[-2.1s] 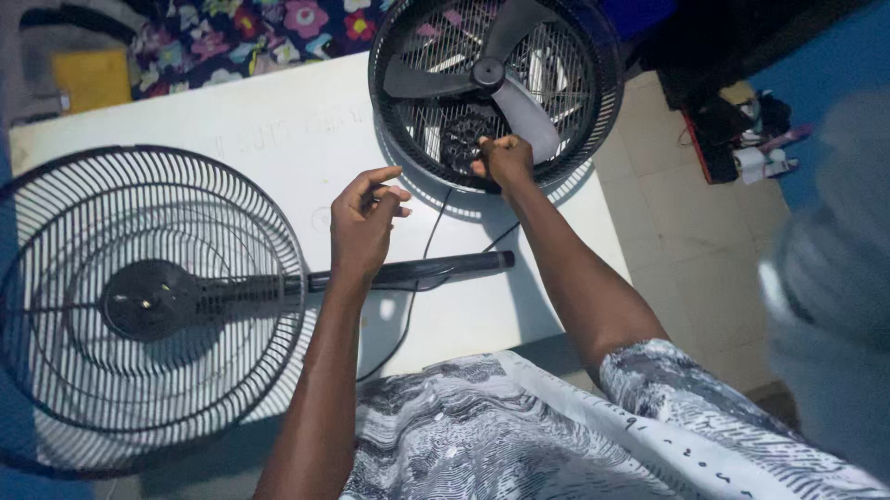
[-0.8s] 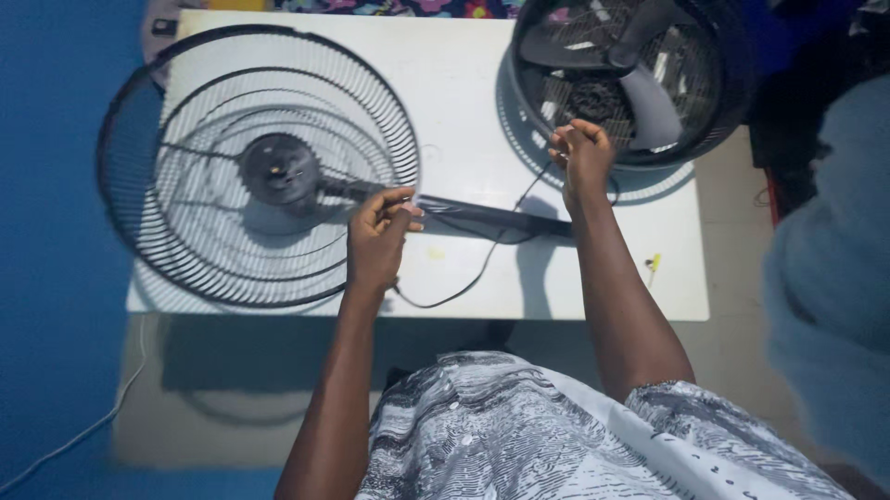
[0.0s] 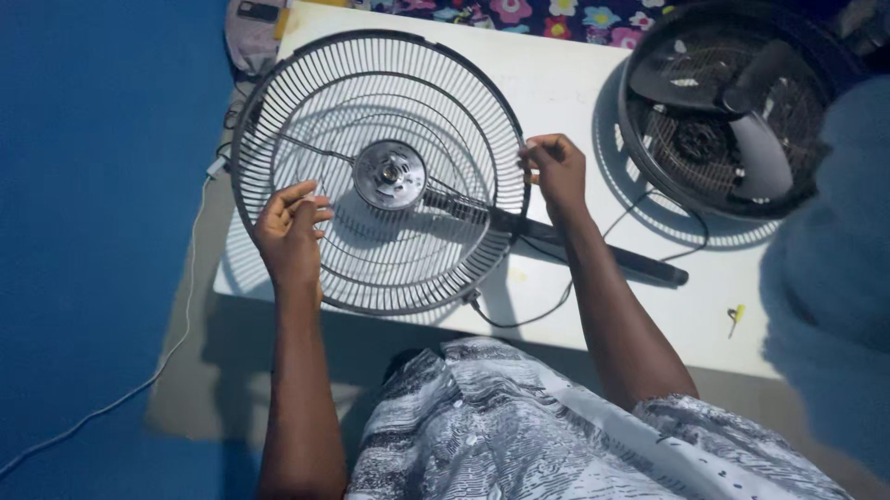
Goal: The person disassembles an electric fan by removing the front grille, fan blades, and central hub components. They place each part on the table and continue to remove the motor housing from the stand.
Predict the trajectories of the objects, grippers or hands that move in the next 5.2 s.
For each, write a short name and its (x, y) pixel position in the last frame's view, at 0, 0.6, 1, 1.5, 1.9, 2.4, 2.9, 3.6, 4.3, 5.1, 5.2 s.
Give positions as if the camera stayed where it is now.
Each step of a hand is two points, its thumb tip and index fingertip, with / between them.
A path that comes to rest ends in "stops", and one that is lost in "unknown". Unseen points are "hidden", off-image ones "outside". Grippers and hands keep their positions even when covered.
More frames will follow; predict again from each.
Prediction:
black wire rear fan grille: (387, 175) (387, 175) (387, 175) (387, 175) (387, 175) (387, 175) (387, 175) (345, 139) (303, 121) (273, 75) (285, 47)
left hand: (312, 202)/(313, 185) (306, 155)/(302, 138) (346, 186)/(335, 146) (347, 188)/(338, 149) (354, 192)/(339, 157) (355, 188)/(342, 157) (349, 195)/(342, 171) (412, 221)/(407, 204) (305, 184)/(297, 170) (151, 113)/(149, 107) (160, 80)/(159, 76)
right hand: (530, 145)/(529, 145) (420, 183)/(428, 171) (392, 205)/(413, 168) (408, 200)/(423, 170) (457, 176)/(464, 156) (478, 157)/(485, 144) (497, 179)/(508, 167) (483, 177)/(478, 174) (459, 164)/(452, 159) (470, 132)/(463, 130) (494, 115)/(487, 118)

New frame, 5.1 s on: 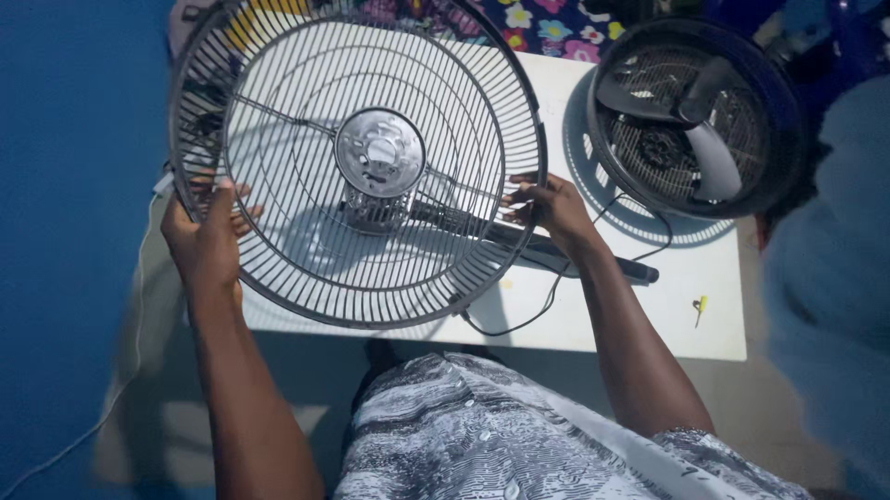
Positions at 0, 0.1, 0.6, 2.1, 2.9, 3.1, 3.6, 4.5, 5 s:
black wire rear fan grille: (377, 153) (401, 132) (534, 132) (709, 116) (771, 93) (745, 79) (679, 92) (688, 93) (732, 98)
left hand: (229, 185)/(223, 178) (247, 155)/(240, 149) (373, 118)/(365, 86) (524, 169)/(509, 107) (615, 172)/(619, 151) (604, 166)/(605, 147) (592, 169)/(585, 168) (573, 155)/(551, 130) (600, 145)/(581, 95)
right hand: (525, 185)/(514, 182) (551, 170)/(539, 171) (658, 191)/(637, 197) (724, 222)/(703, 220) (739, 216)/(725, 211) (715, 205)/(721, 195) (662, 189)/(670, 184) (683, 163)/(697, 155) (680, 147)/(693, 137)

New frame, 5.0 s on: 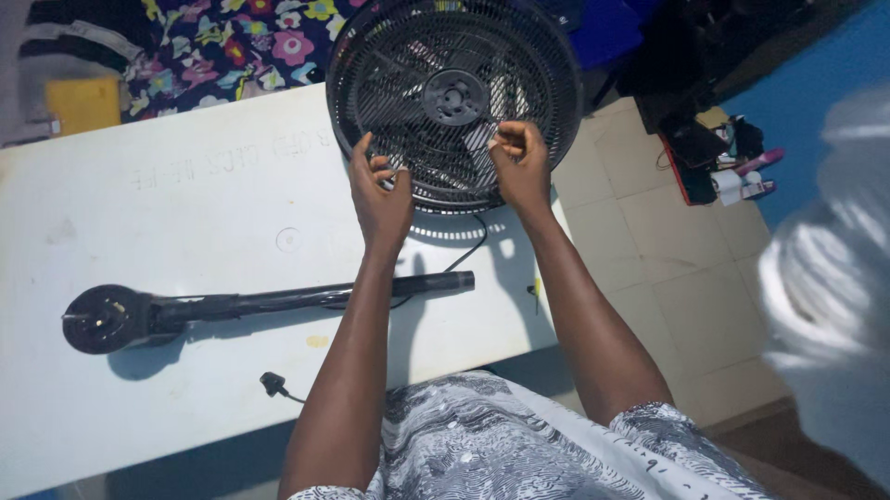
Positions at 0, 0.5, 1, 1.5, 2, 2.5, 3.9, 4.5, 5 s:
black fan motor with stand pole: (236, 304) (236, 304) (236, 304) (236, 304) (212, 287) (198, 225) (251, 192) (134, 186) (138, 206)
left hand: (403, 173)/(366, 134) (384, 192)/(357, 161) (278, 252)/(255, 234) (228, 304)/(198, 293) (262, 303)/(178, 276) (259, 265)/(167, 237) (285, 237)/(222, 204) (264, 218)/(242, 198) (277, 174)/(259, 173)
right hand: (492, 143)/(501, 128) (494, 141)/(502, 131) (441, 179)/(444, 169) (356, 235)/(361, 233) (314, 287)/(317, 266) (317, 267)/(311, 241) (356, 242)/(353, 210) (329, 210)/(336, 183) (165, 275)/(163, 259)

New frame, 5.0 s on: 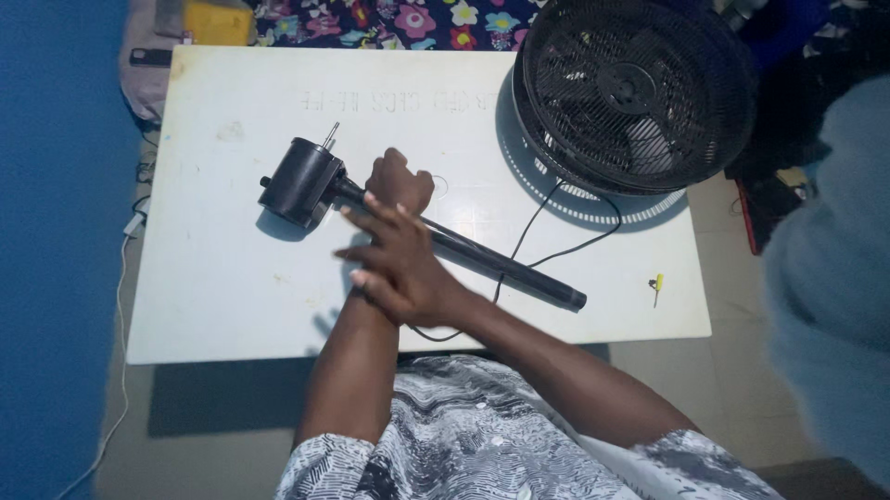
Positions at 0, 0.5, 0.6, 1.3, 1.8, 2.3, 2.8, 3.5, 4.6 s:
black fan motor with stand pole: (396, 217) (404, 219) (410, 219) (451, 248) (467, 248) (466, 247) (465, 245) (458, 250) (439, 244)
left hand: (420, 176)/(400, 170) (414, 188)/(393, 184) (405, 173)/(404, 188) (364, 255)/(325, 209) (377, 261)/(325, 210) (376, 243)/(320, 211) (384, 225)/(321, 175) (376, 227)/(335, 231) (361, 242)/(333, 210)
right hand: (362, 276)/(345, 254) (364, 284)/(342, 254) (386, 224)/(373, 195) (472, 275)/(474, 247) (483, 270)/(482, 246) (472, 263)/(481, 256) (466, 267)/(477, 256) (464, 269)/(471, 249) (424, 245)/(426, 216)

